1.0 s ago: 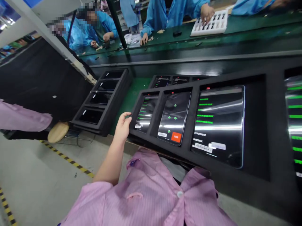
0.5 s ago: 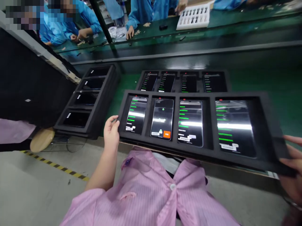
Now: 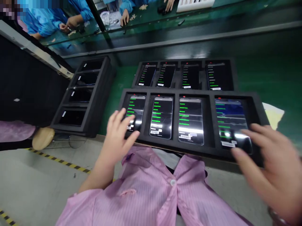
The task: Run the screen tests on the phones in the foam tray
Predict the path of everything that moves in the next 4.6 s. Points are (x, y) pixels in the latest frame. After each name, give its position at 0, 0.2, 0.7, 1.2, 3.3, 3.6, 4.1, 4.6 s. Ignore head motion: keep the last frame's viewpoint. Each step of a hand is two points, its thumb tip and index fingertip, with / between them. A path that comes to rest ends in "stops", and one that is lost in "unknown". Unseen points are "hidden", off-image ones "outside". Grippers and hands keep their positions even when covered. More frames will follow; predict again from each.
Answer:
black foam tray: (176, 119) (176, 119) (176, 119) (176, 119) (183, 76) (180, 73) stops
smartphone: (135, 112) (135, 112) (135, 112) (135, 112) (139, 74) (147, 72) stops
smartphone: (161, 117) (161, 117) (161, 117) (161, 117) (169, 75) stops
smartphone: (191, 120) (191, 120) (191, 120) (191, 120) (199, 76) (191, 74) stops
smartphone: (233, 124) (233, 124) (233, 124) (233, 124) (249, 71) (224, 71) (220, 71) (220, 71)
left hand: (136, 133)/(133, 118) (159, 143)/(155, 124) (159, 129)/(154, 110) (162, 130)/(154, 111) (122, 78)/(120, 72) (138, 85)/(134, 77) (141, 110)/(142, 98) (169, 114)/(174, 102)
right hand: (228, 154)/(227, 133) (196, 147)/(197, 131) (189, 136)/(195, 118) (186, 134)/(198, 112) unknown

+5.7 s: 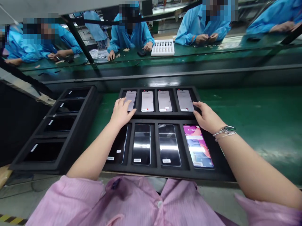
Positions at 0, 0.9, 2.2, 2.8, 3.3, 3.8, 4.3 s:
left hand: (134, 110)/(131, 102) (133, 110)/(130, 104) (141, 168)/(137, 151) (142, 161)/(134, 136) (140, 158)/(136, 144) (138, 157)/(134, 148) (138, 157)/(135, 148)
right hand: (194, 111)/(193, 103) (157, 111)/(154, 107) (175, 168)/(177, 154) (180, 158)/(184, 143) (195, 163)/(197, 148) (169, 168)/(171, 152) (167, 168)/(173, 146)

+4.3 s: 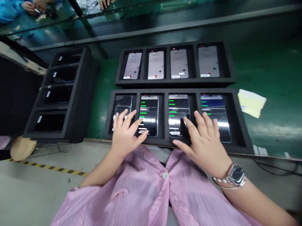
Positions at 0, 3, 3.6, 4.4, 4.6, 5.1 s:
left hand: (145, 129)/(142, 121) (157, 132)/(154, 119) (159, 129)/(155, 121) (143, 138)/(139, 126) (143, 137)/(139, 125) (145, 132)/(139, 124)
right hand: (177, 140)/(187, 118) (196, 125)/(207, 114) (202, 122)/(208, 108) (202, 152)/(214, 131) (199, 151)/(209, 129) (174, 142)/(186, 118)

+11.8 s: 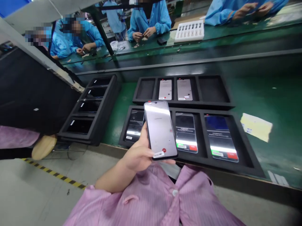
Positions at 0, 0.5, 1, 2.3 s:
smartphone: (160, 130) (161, 127) hidden (148, 90)
smartphone: hidden (214, 129) (219, 101) (211, 87)
left hand: (156, 150)/(152, 117) (165, 146)/(147, 115) unknown

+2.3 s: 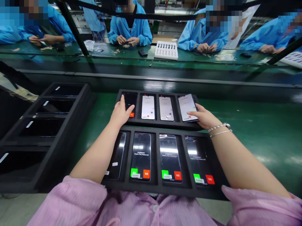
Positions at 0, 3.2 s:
smartphone: (148, 107) (113, 218)
smartphone: (166, 109) outside
left hand: (133, 105)/(122, 95) (96, 222)/(98, 178)
right hand: (186, 113)/(187, 105) (291, 225)/(255, 179)

